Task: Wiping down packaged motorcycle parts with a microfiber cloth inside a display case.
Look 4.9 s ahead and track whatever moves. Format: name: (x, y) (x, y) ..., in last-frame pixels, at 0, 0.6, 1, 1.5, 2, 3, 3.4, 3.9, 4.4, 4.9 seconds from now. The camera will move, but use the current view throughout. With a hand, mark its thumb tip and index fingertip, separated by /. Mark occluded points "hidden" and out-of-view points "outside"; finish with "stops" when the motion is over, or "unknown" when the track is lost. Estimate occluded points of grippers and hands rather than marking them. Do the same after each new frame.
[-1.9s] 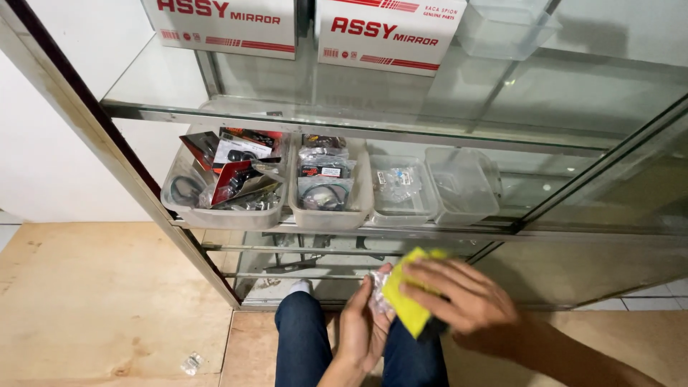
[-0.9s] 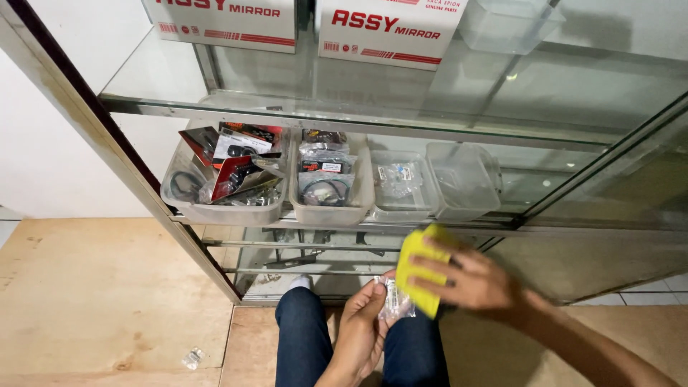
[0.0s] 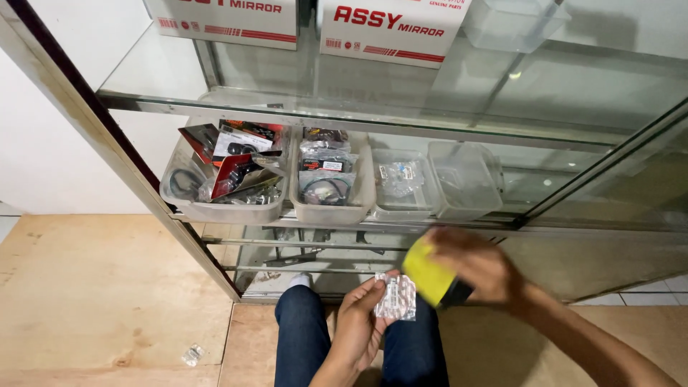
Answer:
yellow and black microfiber cloth: (434, 273) (424, 294) (441, 268) (442, 267) (436, 277) (417, 288) (433, 263) (418, 255) (424, 257) (419, 269)
small clear plastic parts packet: (396, 297) (384, 295) (396, 303) (397, 295) (392, 288) (385, 274) (399, 293) (384, 275) (380, 264) (386, 276)
left hand: (379, 285)/(399, 277) (377, 284)/(395, 275) (378, 289)/(399, 277) (381, 286)/(398, 271) (386, 283)/(395, 265) (380, 284)/(396, 274) (379, 279)/(399, 271) (365, 265)/(386, 253) (370, 257)/(383, 243) (374, 262)/(392, 252)
right hand: (439, 280)/(425, 251) (421, 305)/(409, 293) (443, 275)/(431, 259) (445, 278)/(432, 262) (437, 281)/(428, 270) (421, 299)/(407, 287) (444, 271)/(430, 250) (437, 279)/(408, 255) (437, 286)/(416, 253) (434, 293)/(411, 261)

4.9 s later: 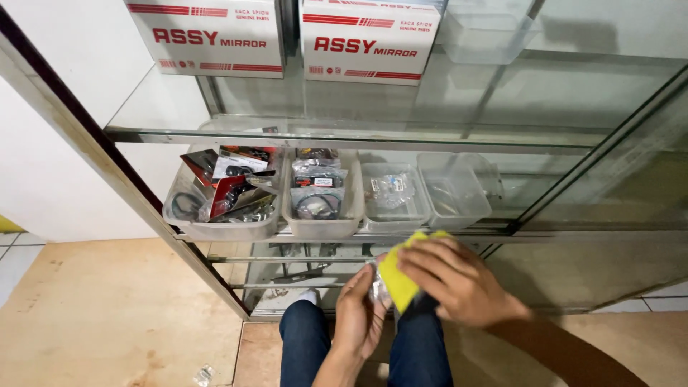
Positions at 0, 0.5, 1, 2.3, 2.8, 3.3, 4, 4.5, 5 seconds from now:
yellow and black microfiber cloth: (406, 275) (412, 285) (403, 315) (360, 315) (362, 316) (366, 316) (363, 317) (362, 320) (390, 309)
small clear parts packet with barcode label: hidden hidden hidden hidden hidden hidden (265, 186) (279, 206) (330, 274)
left hand: (367, 270)/(385, 260) (361, 265)/(388, 255) (361, 263)/(385, 256) (385, 168)/(383, 164) (387, 171)/(382, 165) (382, 264)/(397, 250) (254, 186)/(268, 159) (256, 201)/(263, 203) (319, 271)/(321, 281)
right hand: (423, 298)/(398, 267) (431, 308)/(405, 275) (412, 324)/(392, 288) (361, 324)/(366, 303) (363, 323)/(366, 301) (366, 322)/(368, 303) (363, 326)/(363, 306) (362, 327)/(364, 305) (386, 320)/(390, 300)

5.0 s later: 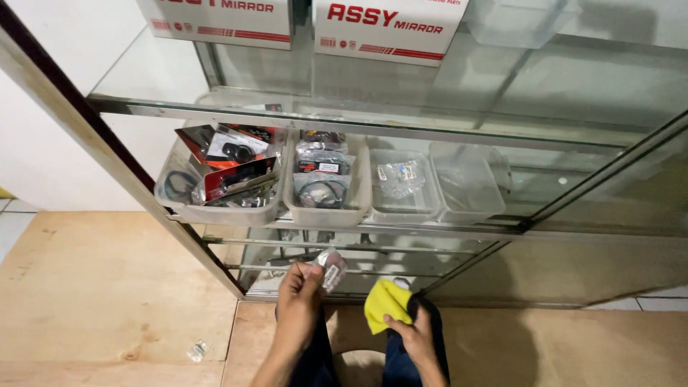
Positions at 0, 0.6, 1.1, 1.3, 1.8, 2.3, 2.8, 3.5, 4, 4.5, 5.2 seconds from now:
yellow and black microfiber cloth: (389, 305) (398, 270) (415, 258) (441, 232) (440, 249) (427, 262) (422, 293) (424, 277) (412, 296) (440, 255) (445, 264)
small clear parts packet with barcode label: (329, 270) (365, 275) (381, 276) (397, 275) (414, 283) (398, 277) (392, 269) (393, 273) (387, 270) (403, 284) (396, 279)
left hand: (317, 267)/(318, 276) (351, 277)/(367, 258) (369, 280)/(384, 257) (377, 280)/(396, 254) (393, 285)/(414, 263) (381, 281)/(406, 260) (377, 280)/(403, 255) (379, 289)/(404, 268) (374, 292)/(397, 265) (380, 289)/(398, 263) (376, 284)/(395, 260)
right hand: (385, 317)/(390, 296) (405, 281)/(392, 269) (424, 271)/(395, 265) (445, 251)/(435, 222) (446, 272)/(423, 260) (435, 276)/(407, 267) (424, 303)/(401, 298) (425, 289)/(408, 285) (416, 302)/(397, 292) (446, 264)/(432, 244) (447, 277)/(430, 263)

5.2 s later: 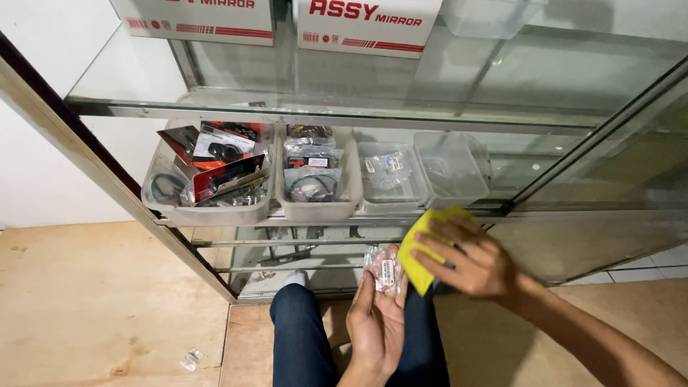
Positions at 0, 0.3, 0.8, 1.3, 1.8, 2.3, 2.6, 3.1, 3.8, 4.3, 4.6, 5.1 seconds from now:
yellow and black microfiber cloth: (429, 249) (418, 294) (408, 295) (407, 290) (407, 278) (409, 273) (410, 290) (397, 282) (448, 238) (357, 307) stops
small clear parts packet with barcode label: (384, 269) (384, 268) (381, 267) (378, 264) (378, 263) (375, 264) (379, 264) (372, 264) (378, 282) (401, 188) (396, 164) (397, 168)
left hand: (365, 275)/(381, 251) (367, 277)/(387, 252) (367, 285)/(390, 260) (365, 284)/(389, 261) (367, 282)/(391, 263) (368, 285)/(383, 256) (370, 282)/(391, 256) (361, 284)/(385, 263) (353, 282)/(372, 262) (398, 195)/(399, 156) (389, 154)/(396, 135) (386, 143)/(394, 132)
right hand: (432, 262)/(415, 250) (418, 303)/(408, 299) (415, 309)/(397, 301) (410, 296)/(391, 294) (407, 291)/(388, 285) (410, 289)/(393, 280) (414, 307)/(397, 302) (403, 289)/(384, 284) (459, 253)/(441, 226) (364, 314)/(359, 294) (362, 314)/(354, 296) (361, 318)/(351, 297)

